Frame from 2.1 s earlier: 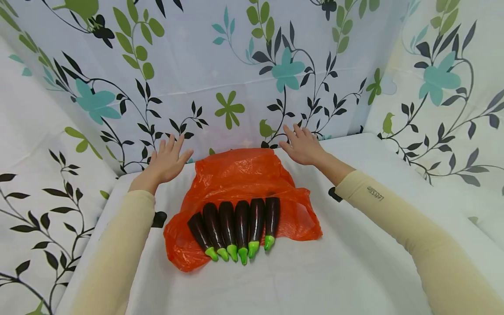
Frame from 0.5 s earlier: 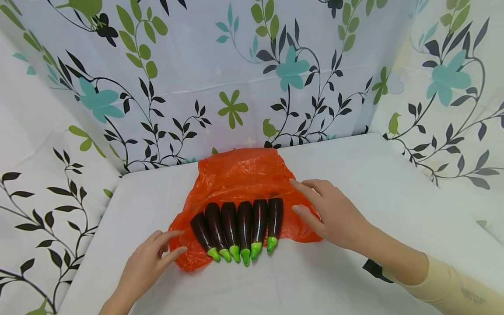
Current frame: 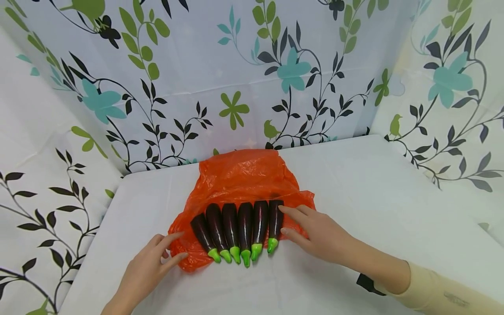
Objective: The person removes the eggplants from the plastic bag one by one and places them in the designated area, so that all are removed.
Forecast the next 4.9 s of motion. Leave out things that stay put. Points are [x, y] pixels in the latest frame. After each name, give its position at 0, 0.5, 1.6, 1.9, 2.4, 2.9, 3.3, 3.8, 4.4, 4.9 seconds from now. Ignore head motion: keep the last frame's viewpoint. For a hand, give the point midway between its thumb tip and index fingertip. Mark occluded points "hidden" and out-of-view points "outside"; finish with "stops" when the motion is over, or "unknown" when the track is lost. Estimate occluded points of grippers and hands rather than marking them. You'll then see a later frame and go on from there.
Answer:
dark purple eggplant with green stem: [275, 224] [275, 224] [275, 224] [276, 224] [285, 225] [286, 247] [287, 200] [312, 147] [314, 166] [312, 166]
left hand: [183, 245] [185, 250] stops
right hand: [275, 220] [275, 223] [267, 224] [267, 225] [275, 225] [276, 253] [283, 207] [306, 150] [307, 167] [305, 168]

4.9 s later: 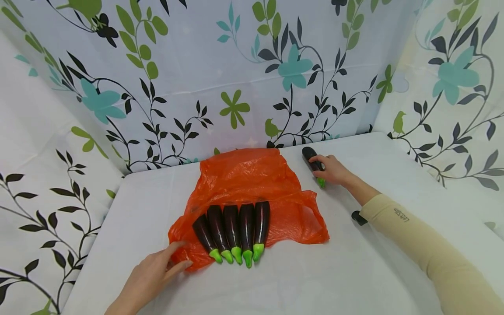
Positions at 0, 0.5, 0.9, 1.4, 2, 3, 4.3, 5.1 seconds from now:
right hand: [307, 167] [308, 167] [307, 167] [308, 160] [292, 166] [258, 229] [254, 228] [262, 230]

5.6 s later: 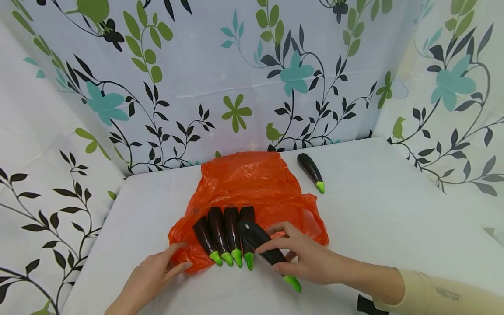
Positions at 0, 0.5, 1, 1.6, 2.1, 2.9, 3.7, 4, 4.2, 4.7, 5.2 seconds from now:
dark purple eggplant with green stem: [268, 251] [278, 205] [317, 154] [331, 166] [328, 168] [321, 171] stops
right hand: [261, 259] [276, 215] [311, 155] [322, 167] [320, 169] [316, 168] [304, 165] [280, 192] [265, 212] [246, 232] [241, 236]

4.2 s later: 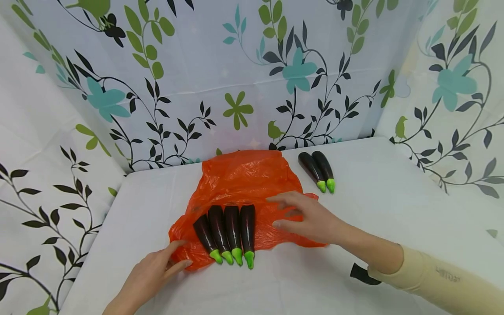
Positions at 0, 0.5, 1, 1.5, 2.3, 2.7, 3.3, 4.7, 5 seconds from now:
dark purple eggplant with green stem: [248, 234] [248, 234] [248, 234] [247, 233] [252, 231] [258, 231] [264, 237] [331, 147] [340, 155]
right hand: [267, 211] [247, 231] [242, 235] [240, 234] [242, 229] [248, 228] [257, 241] [324, 148] [332, 154]

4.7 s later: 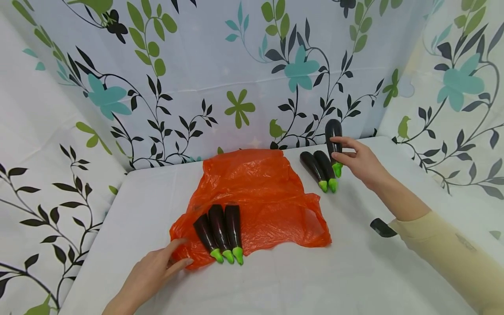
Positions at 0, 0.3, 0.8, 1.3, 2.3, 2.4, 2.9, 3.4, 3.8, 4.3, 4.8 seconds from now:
dark purple eggplant with green stem: [335, 146] [343, 154] [343, 166] [339, 168] stops
right hand: [327, 147] [334, 154] [334, 165] [331, 167] [334, 158] [334, 154] [319, 155] [293, 185] [269, 214] [249, 232] [241, 229]

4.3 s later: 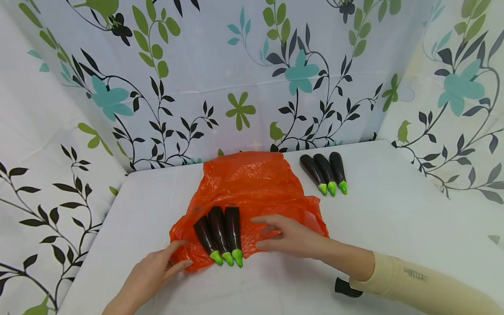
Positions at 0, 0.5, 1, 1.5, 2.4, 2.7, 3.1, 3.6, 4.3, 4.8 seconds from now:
dark purple eggplant with green stem: [233, 234] [233, 234] [233, 234] [233, 234] [233, 234] [234, 234] [237, 234] [247, 229] [260, 233] [268, 234]
right hand: [249, 232] [240, 230] [235, 230] [230, 231] [225, 236] [225, 237] [228, 235] [237, 231] [251, 233] [264, 236]

